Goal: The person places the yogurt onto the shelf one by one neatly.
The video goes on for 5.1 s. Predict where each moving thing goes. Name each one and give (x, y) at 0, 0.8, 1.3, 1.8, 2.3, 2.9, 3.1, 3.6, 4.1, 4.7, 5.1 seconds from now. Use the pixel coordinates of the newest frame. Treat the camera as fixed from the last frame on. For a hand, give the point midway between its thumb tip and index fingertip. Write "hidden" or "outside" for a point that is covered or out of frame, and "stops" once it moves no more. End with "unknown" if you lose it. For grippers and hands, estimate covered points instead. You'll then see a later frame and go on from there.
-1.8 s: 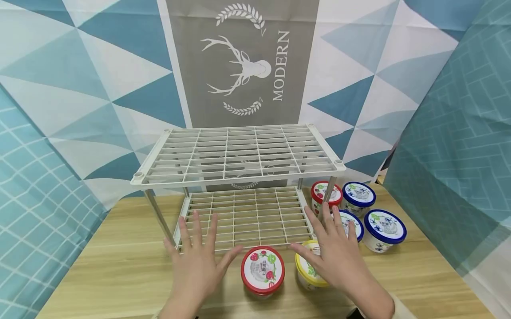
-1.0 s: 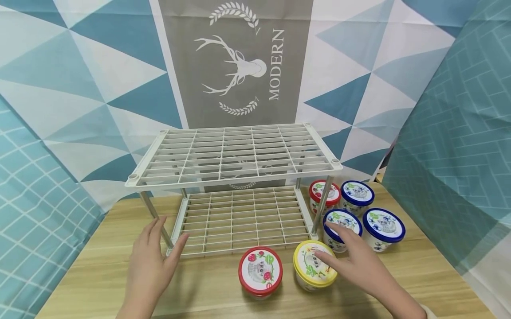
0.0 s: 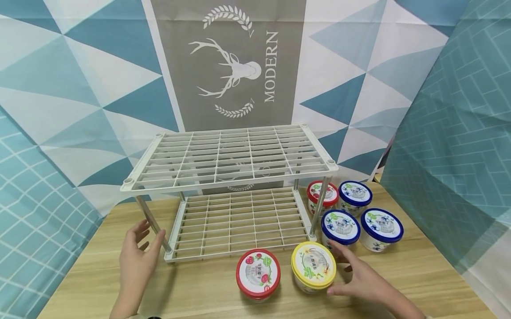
yellow-lidded yogurt cup: (312, 268) (312, 268) (313, 268) (313, 268) (314, 266) (314, 255) (314, 253) (311, 249) (308, 245) (302, 238) (300, 235)
right hand: (325, 264) (317, 268) (315, 270) (315, 270) (317, 268) (317, 255) (316, 254) (314, 252) (311, 245) (303, 238) (302, 235)

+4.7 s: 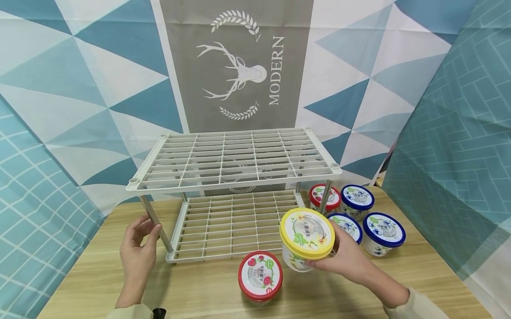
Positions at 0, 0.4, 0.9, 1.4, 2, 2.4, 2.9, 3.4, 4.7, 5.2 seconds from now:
yellow-lidded yogurt cup: (307, 240) (305, 237) (302, 233) (299, 225) (291, 217) (286, 210) (276, 199) (267, 190) (251, 171) (246, 167)
right hand: (307, 240) (305, 237) (303, 234) (299, 225) (292, 217) (286, 210) (275, 199) (267, 190) (249, 171) (244, 166)

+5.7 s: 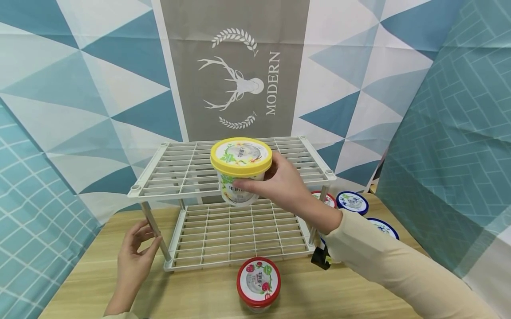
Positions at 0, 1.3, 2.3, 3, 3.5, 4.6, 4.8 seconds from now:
yellow-lidded yogurt cup: (241, 170) (230, 164) (223, 158) (214, 157) (208, 157) (199, 159) (199, 158)
right hand: (238, 170) (226, 163) (217, 158) (211, 156) (204, 155) (193, 157) (194, 157)

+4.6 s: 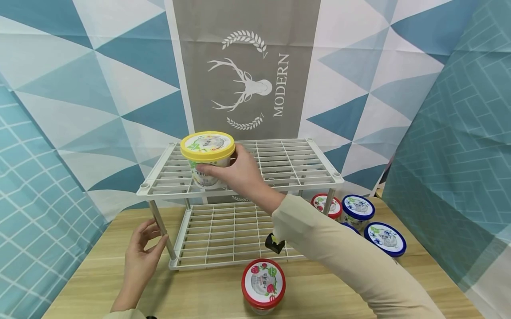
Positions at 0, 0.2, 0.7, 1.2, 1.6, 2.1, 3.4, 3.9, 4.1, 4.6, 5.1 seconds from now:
right hand: (202, 156) (202, 156) (201, 155) (201, 155) (201, 155) (205, 156) (256, 165) (273, 182) (279, 195) (286, 223) (292, 244)

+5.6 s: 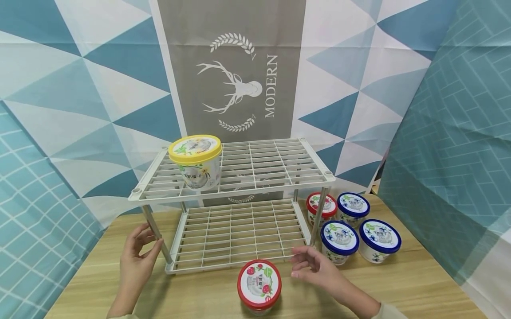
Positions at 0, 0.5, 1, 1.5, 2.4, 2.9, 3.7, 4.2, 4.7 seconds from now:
right hand: (288, 265) (285, 275) (279, 284) (273, 286) (267, 288) (265, 290) (258, 290) (257, 288) (263, 281)

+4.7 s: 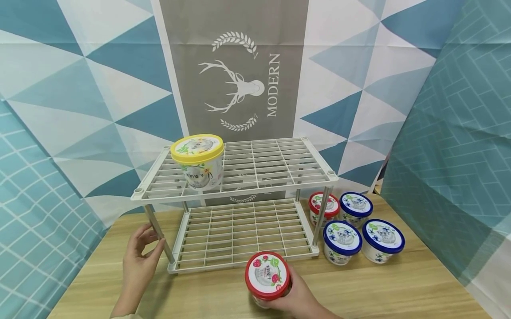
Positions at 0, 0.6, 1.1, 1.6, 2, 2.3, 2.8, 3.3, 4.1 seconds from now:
red-lidded yogurt cup: (267, 279) (278, 263) (283, 254) (288, 247) (292, 240) (294, 236) (296, 228) (298, 218) (299, 208)
right hand: (266, 281) (279, 266) (283, 258) (289, 249) (292, 242) (293, 236) (296, 228) (297, 218) (298, 206)

